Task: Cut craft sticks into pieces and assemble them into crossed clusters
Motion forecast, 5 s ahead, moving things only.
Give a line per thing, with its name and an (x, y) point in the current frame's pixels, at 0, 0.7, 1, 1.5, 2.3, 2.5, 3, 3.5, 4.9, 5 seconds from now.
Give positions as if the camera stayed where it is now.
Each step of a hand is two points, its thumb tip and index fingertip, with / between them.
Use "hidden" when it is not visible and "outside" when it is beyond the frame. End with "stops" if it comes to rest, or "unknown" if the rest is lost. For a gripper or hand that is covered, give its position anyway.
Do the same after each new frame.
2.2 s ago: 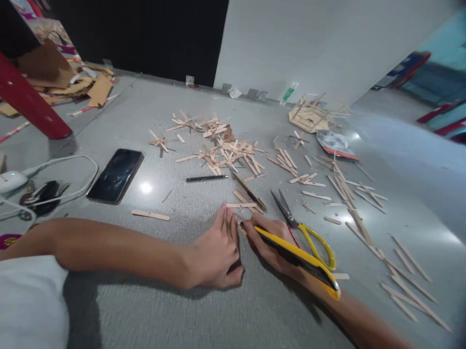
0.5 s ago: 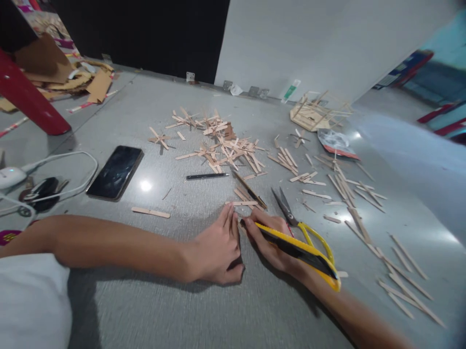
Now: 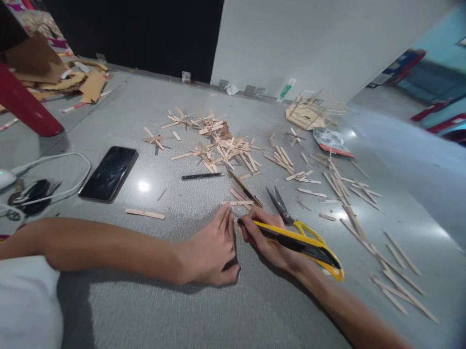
yellow utility knife: (291, 242) (287, 246) (293, 248) (288, 239) (290, 245) (291, 241) (287, 239) (290, 252) (292, 247) (290, 252)

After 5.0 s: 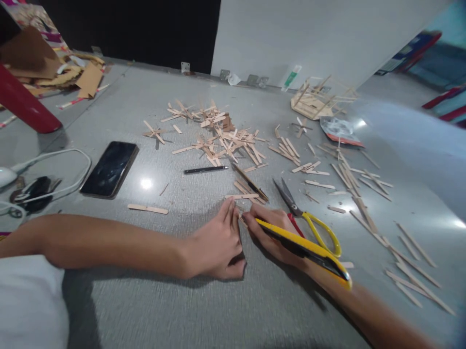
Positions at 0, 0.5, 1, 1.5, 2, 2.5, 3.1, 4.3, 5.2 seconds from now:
yellow utility knife: (300, 245) (309, 238) (301, 235) (300, 235) (300, 234) (299, 239) (306, 238) (306, 238) (300, 235)

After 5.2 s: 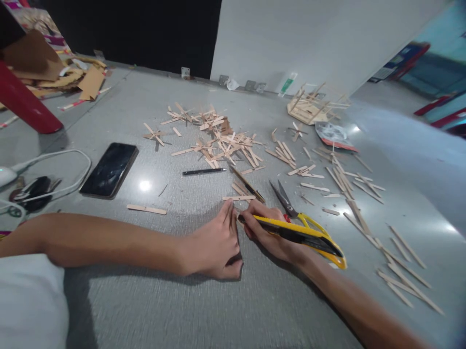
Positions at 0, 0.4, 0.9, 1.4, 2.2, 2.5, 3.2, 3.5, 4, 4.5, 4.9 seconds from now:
yellow utility knife: (294, 236) (294, 233) (293, 239) (294, 239) (303, 252) (280, 280) (295, 287) (273, 259) (280, 224) (256, 224) (257, 222)
wooden craft stick: (237, 217) (237, 217) (236, 218) (236, 221) (242, 212) (250, 213) (307, 240) (281, 216) (244, 211) (241, 213) (240, 213)
right hand: (240, 212)/(251, 229) (240, 211)/(250, 229) (240, 214)/(250, 229) (240, 215)/(254, 230) (248, 223)/(245, 224) (251, 240)/(245, 231) (285, 267)/(263, 252) (281, 248)/(266, 227) (267, 217)/(267, 203) (273, 226)/(255, 220) (274, 224)/(257, 222)

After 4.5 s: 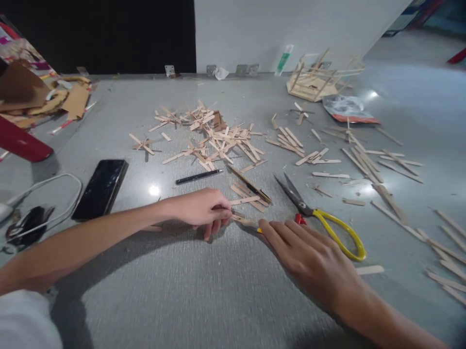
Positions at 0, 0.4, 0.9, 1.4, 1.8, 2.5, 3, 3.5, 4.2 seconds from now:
yellow utility knife: (262, 231) (262, 230) (261, 233) (274, 231) (261, 232) (265, 233) (268, 233) (266, 232) (264, 231)
right hand: (282, 233)/(261, 226) (281, 232)/(263, 228) (280, 235)/(264, 229) (288, 234)/(270, 238) (279, 243)/(258, 244) (273, 234)/(260, 243) (278, 232)/(268, 235) (276, 241)/(258, 244) (278, 239)/(264, 239)

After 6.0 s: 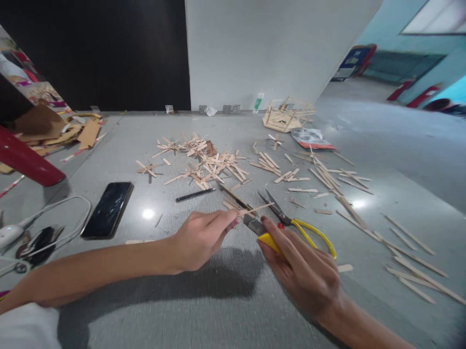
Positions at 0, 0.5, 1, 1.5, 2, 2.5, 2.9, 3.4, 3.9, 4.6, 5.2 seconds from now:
yellow utility knife: (268, 240) (258, 240) (256, 244) (255, 244) (256, 245) (256, 238) (254, 240) (267, 233) (263, 221) (259, 219) (258, 219)
wooden craft stick: (256, 209) (233, 225) stops
left hand: (230, 222)/(242, 222) (227, 225)/(219, 236) (225, 225)/(215, 236) (226, 225)/(214, 237) (227, 226)/(214, 237) (225, 227)/(214, 237) (229, 227)/(213, 236) (224, 226)/(215, 235) stops
right hand: (266, 238)/(262, 216) (258, 240)/(253, 233) (270, 242)/(262, 244) (269, 243)/(260, 245) (270, 244)/(260, 245) (270, 238)/(258, 238) (274, 249)/(258, 245) (287, 240)/(274, 233) (264, 225)/(264, 223) (268, 225)/(259, 214) (267, 226)/(259, 218)

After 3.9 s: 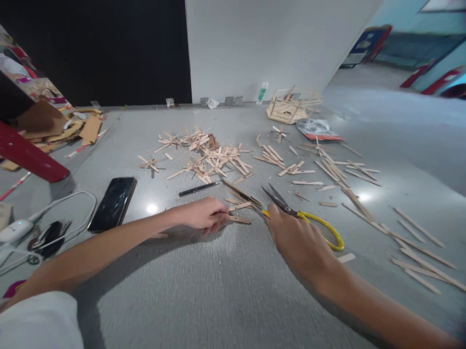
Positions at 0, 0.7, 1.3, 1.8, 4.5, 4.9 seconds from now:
right hand: (267, 218)/(267, 216) (272, 218)/(262, 207) (271, 219)/(262, 211) (270, 220)/(262, 212) unknown

